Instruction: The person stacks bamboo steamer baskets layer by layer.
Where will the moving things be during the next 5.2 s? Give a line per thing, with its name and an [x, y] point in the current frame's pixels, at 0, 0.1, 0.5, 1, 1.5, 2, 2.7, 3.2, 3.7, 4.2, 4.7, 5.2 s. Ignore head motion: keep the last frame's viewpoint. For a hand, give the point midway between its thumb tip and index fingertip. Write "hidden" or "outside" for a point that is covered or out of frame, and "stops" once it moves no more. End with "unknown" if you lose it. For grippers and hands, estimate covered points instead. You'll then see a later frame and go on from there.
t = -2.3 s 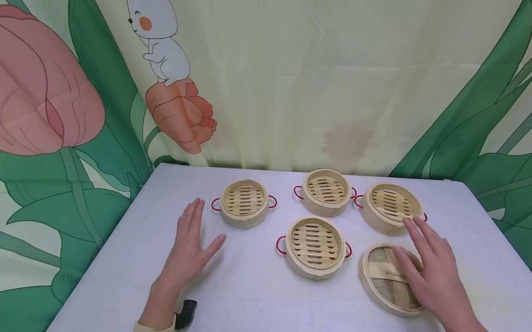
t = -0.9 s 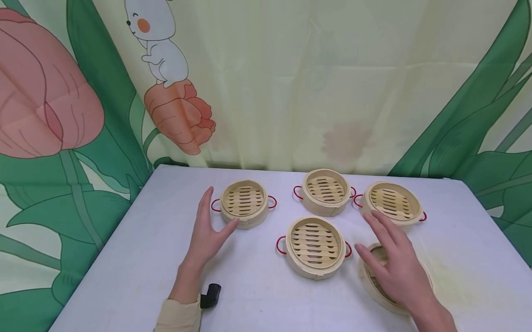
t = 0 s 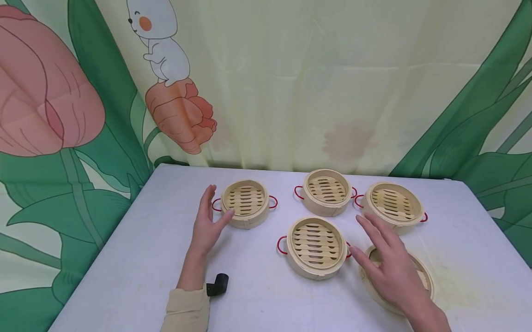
bamboo steamer basket with red handles: [316, 247] [316, 247] [316, 247] [316, 247] [316, 247] [316, 247] [316, 247] [316, 247] [316, 247] [316, 247] [313, 242] [312, 229]
left hand: [224, 198] [225, 198] [229, 200] [233, 203] stops
right hand: [356, 234] [356, 234] [355, 234] [355, 235] [346, 243] [336, 254] [329, 265] [330, 268] [327, 274] [327, 275] [327, 270] [326, 256]

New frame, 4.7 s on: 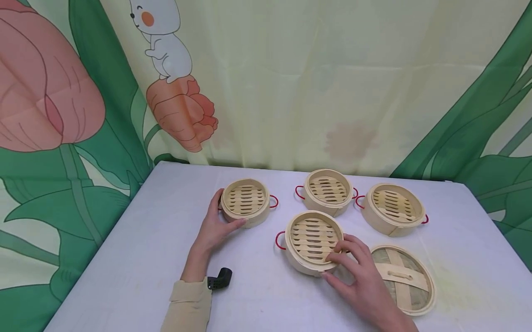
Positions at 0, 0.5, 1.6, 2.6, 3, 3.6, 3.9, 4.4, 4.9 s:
bamboo steamer basket with red handles: [314, 243] [314, 230] [298, 201] [267, 188] [260, 188] [249, 188] [247, 189] [244, 190] [243, 192]
right hand: [328, 270] [327, 257] [307, 227] [275, 211] [267, 208] [256, 206] [254, 207] stops

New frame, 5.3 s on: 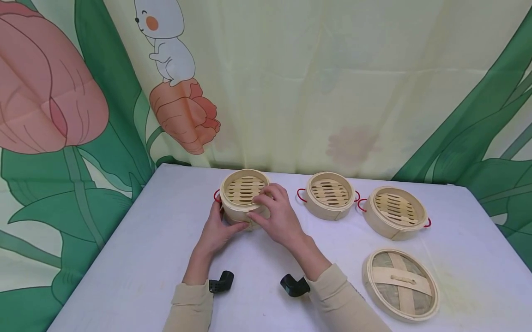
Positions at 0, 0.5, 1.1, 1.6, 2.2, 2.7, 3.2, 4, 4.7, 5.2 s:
left hand: [238, 207] [238, 207] [235, 206] [228, 203] [229, 200] [233, 196] stops
right hand: [253, 210] [253, 210] [254, 206] [269, 196] [295, 188] [318, 182] [339, 178] [351, 194] [347, 202] [345, 209]

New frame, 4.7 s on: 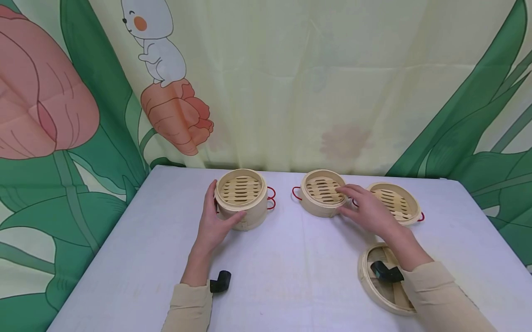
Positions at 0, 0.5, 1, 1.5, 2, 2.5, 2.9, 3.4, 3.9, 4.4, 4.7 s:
bamboo steamer basket with red handles: [323, 193] [323, 193] [323, 192] [322, 192] [321, 192] [322, 186] [316, 178] [306, 171] [289, 165] [272, 165] [264, 167]
right hand: [341, 199] [340, 206] [340, 207] [339, 205] [338, 202] [337, 198] [332, 192] [322, 186] [305, 180] [288, 180] [280, 182]

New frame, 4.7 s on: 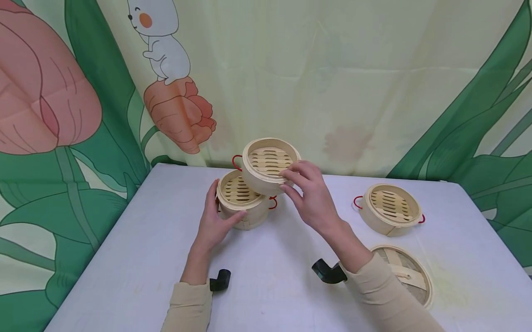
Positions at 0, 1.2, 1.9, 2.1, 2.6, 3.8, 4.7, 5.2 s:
bamboo steamer basket with red handles: [271, 166] [248, 175] [242, 179] stops
right hand: [283, 182] [258, 191] [249, 195] [247, 194] [245, 195] [246, 195] [259, 190] [275, 184]

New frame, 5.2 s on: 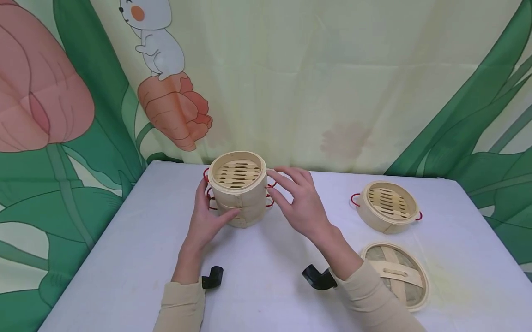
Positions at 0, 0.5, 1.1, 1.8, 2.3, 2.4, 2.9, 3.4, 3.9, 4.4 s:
left hand: [225, 191] [221, 190] [220, 188] [225, 178] stops
right hand: [271, 182] [294, 173] [326, 166] [362, 165] [384, 171] [386, 174] [397, 184] [400, 190] [402, 199] [402, 210]

